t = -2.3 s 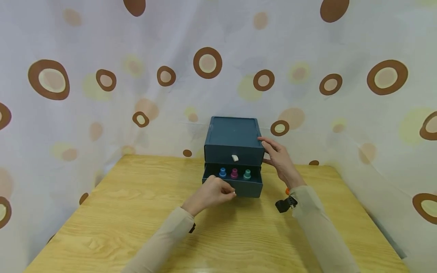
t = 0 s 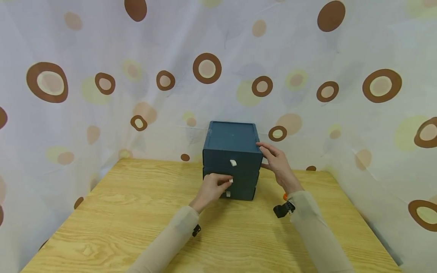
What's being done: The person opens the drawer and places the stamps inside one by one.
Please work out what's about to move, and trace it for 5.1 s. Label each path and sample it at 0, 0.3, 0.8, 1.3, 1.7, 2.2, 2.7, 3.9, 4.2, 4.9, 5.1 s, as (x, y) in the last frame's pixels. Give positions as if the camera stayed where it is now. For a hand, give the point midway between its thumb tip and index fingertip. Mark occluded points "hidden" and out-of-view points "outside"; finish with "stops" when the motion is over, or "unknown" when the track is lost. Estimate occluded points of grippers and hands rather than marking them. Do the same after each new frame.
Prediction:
left hand: (238, 179) (237, 179) (232, 176) (225, 166) (221, 161) (214, 149) (214, 143) stops

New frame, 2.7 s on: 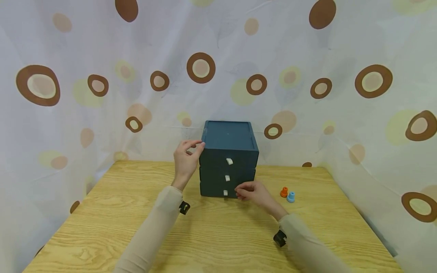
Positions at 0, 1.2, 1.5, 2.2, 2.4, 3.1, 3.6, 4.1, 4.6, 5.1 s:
dark teal drawer with white tab: (226, 192) (226, 192) (226, 191) (226, 193) (226, 194) (226, 197) (226, 198) (227, 201) stops
right hand: (241, 188) (231, 193) (230, 193) (230, 199) (230, 201) (231, 206) (230, 210) (232, 213) (231, 216) (231, 218)

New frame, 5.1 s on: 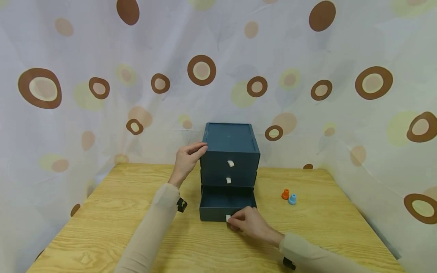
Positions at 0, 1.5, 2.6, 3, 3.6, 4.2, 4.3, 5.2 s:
right hand: (233, 220) (250, 193) (265, 187) (276, 184) (293, 181) (300, 182) (300, 183) (296, 191)

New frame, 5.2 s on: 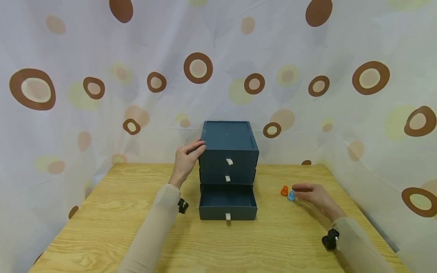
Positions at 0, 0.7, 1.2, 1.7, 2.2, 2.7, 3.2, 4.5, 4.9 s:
light blue stamp: (292, 196) (291, 197) (286, 196) (272, 192) (261, 191) (254, 187) (241, 190) (224, 195) (223, 195)
right hand: (295, 187) (291, 192) (287, 190) (274, 186) (264, 184) (256, 182) (244, 184) (228, 188) (225, 189)

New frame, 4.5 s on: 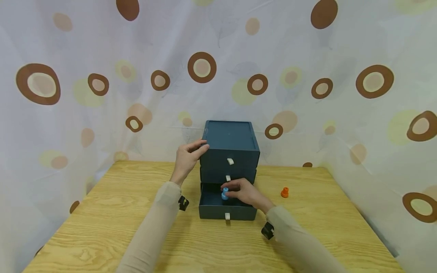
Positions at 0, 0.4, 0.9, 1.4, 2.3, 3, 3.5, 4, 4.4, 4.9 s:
right hand: (228, 188) (226, 189) (225, 190) (223, 190) (233, 189) (247, 184) (259, 180) (268, 181) (279, 182) (289, 184)

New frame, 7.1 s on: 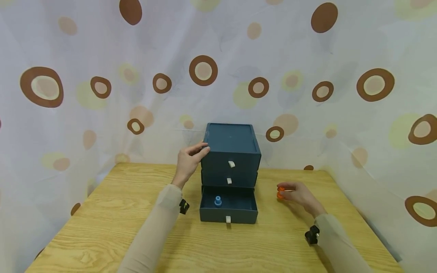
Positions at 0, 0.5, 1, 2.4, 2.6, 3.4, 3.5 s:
orange stamp: (281, 193) (273, 189) (268, 188) (250, 192) (247, 192) (238, 193) (237, 193)
right hand: (282, 187) (275, 184) (270, 183) (253, 187) (249, 187) (240, 189) (239, 189)

